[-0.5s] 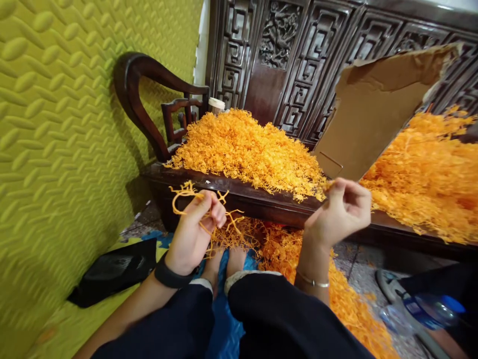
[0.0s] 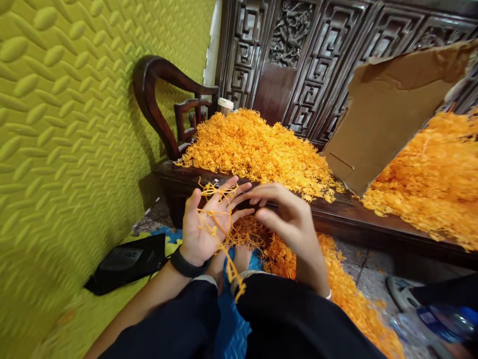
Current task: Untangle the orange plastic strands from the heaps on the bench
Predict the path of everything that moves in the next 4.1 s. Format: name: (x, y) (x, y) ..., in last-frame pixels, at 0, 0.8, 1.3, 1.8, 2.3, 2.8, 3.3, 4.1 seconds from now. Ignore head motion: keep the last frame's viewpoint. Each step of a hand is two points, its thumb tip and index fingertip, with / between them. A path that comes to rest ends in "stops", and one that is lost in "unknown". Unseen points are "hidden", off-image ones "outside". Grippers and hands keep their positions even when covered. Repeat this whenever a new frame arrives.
bare orange plastic branching strand: (218, 221) (278, 210) (251, 206) hidden hidden hidden hidden hidden
orange plastic sprig with florets: hidden hidden hidden hidden (350, 225) (423, 214) (293, 209) (265, 230)
left hand: (199, 185)/(238, 180) (209, 188)/(231, 189) (213, 189)/(220, 198) (243, 247)/(247, 242) (224, 229)/(224, 223) (272, 234)/(273, 223) (303, 221)/(310, 215) (266, 213)/(264, 228)
right hand: (260, 211)/(253, 197) (317, 193)/(319, 189) (273, 229)/(265, 220) (290, 243)/(292, 239) (336, 222)/(343, 216) (467, 189)/(469, 167) (286, 210)/(278, 179) (299, 241)/(297, 230)

